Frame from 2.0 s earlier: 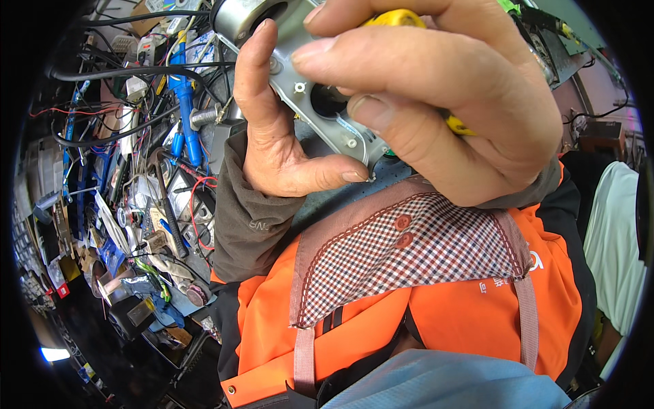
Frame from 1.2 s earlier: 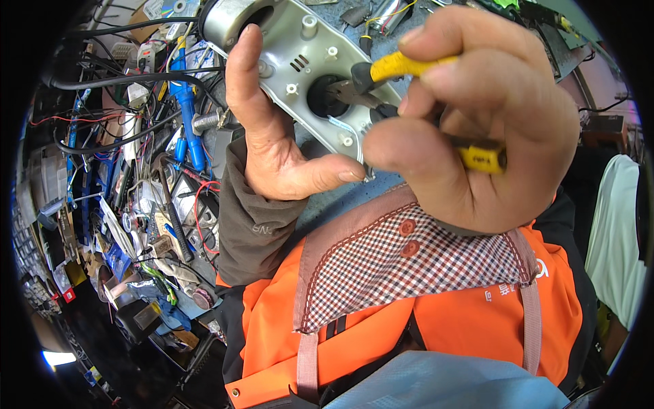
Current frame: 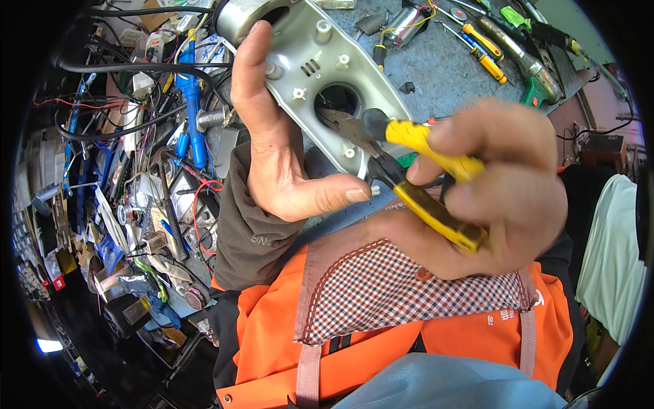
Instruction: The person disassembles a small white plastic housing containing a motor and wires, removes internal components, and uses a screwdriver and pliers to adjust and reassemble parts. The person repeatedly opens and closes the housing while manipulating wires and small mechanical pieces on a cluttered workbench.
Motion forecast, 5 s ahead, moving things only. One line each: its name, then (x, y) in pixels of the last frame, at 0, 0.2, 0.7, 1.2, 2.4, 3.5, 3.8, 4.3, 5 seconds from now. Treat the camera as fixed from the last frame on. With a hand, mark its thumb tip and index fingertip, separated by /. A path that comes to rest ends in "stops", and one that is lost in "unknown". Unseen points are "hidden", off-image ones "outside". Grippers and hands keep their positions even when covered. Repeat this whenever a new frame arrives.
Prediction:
yellow-handled needle-nose pliers: (393, 155) (403, 126) (409, 102) (368, 103) (440, 174) (358, 124) (373, 132) (389, 142) (330, 170)
left hand: (375, 195)/(232, 33) (385, 194)/(237, 35) (373, 210)/(260, 28) (376, 194)/(269, 40) (382, 196)/(266, 32) (355, 173)/(254, 31) (369, 177)/(272, 29) (366, 181)/(281, 30) (379, 171)/(257, 27)
right hand: (383, 211)/(447, 183) (421, 171)/(459, 129) (432, 137)/(451, 79) (392, 144)/(387, 86) (545, 214)/(526, 100) (359, 128)/(348, 125) (386, 142)/(360, 125) (359, 184)/(327, 162) (369, 157)/(357, 158)

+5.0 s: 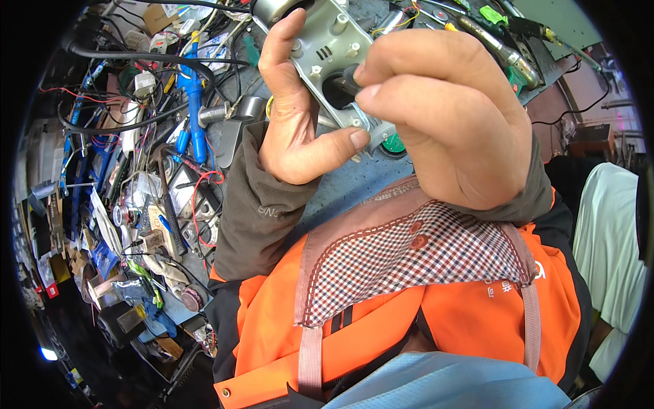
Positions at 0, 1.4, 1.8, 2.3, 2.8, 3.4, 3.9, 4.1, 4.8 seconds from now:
white plastic housing: (327, 61) (342, 68) (331, 59) (335, 48) (320, 52) (332, 56) (325, 43) (320, 46) (310, 52)
yellow-handled needle-nose pliers: (353, 80) (460, 64) (441, 69) (445, 66) (445, 66) (445, 66) (445, 66) (445, 66) hidden
metal motor with black mount and wires: (394, 21) (394, 21) (394, 21) (394, 21) (396, 17) outside outside outside (346, 42)
left hand: (379, 136)/(272, 16) (371, 154)/(276, 16) (365, 178)/(256, 19) (365, 188)/(266, 0) (329, 107)/(248, 11) (386, 148)/(257, 12) (350, 121)/outside (349, 119)/outside (347, 114)/outside
right hand: (374, 103)/(367, 89) (488, 44)/(483, 40) (452, 62)/(465, 56) (423, 17)/(428, 13) (401, 36)/(388, 16) (410, 4)/outside outside outside (388, 40)/(290, 34)

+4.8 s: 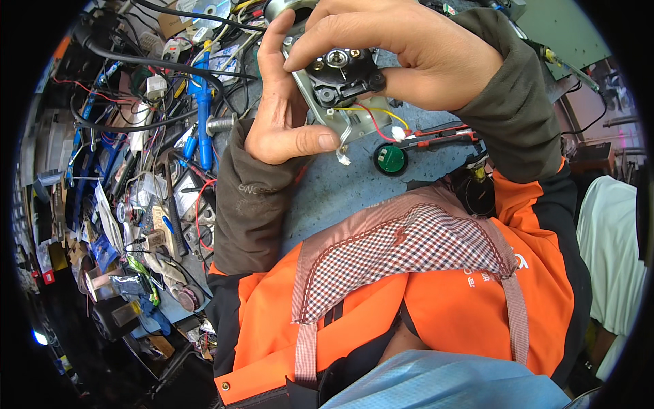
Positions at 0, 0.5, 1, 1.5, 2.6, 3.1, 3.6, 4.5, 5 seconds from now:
white plastic housing: (313, 77) (314, 68) (308, 65) (322, 61) (309, 69) (319, 72) (309, 68) (296, 60) (290, 62)
metal motor with black mount and wires: (343, 74) (342, 81) (337, 77) (337, 83) (328, 92) (327, 85) (316, 71) (275, 68) (277, 67)
left hand: (342, 138)/(290, 14) (342, 134)/(286, 11) (338, 128)/(283, 11) (321, 97)/(297, 14) (309, 98)/(293, 26) (310, 94)/(299, 25) (316, 102)/(297, 15) (268, 68)/(248, 24) (250, 61)/(245, 28)
right hand: (385, 67)/(294, 62) (386, 92)/(303, 73) (383, 96)/(314, 61) (369, 82)/(342, 36) (371, 107)/(319, 50) (361, 93)/(353, 87) (346, 90)/(353, 76) (448, 91)/(443, 74) (399, 90)/(393, 80)

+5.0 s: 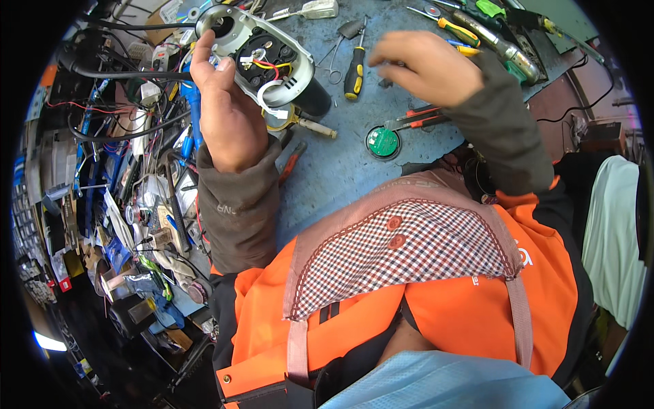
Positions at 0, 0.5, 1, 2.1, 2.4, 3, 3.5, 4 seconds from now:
metal motor with black mount and wires: (264, 59) (287, 62) (278, 62) (267, 59) stops
steel ring-handled forceps: (332, 58) hidden hidden hidden hidden hidden (423, 72) (435, 116)
left hand: (221, 62)/(217, 29) (195, 73)/(192, 54) (261, 81)/(251, 66) (285, 95)/(255, 63) (272, 96)/(241, 68) (331, 187)/(322, 158) (386, 124)/(397, 139) (349, 127)/(362, 140)
right hand: (385, 70)/(378, 60) (333, 62)/(313, 61) (333, 68)/(313, 64) (329, 70)/(305, 68) (329, 61)/(312, 63) outside (530, 60)/(458, 30) (492, 134)/(448, 63)

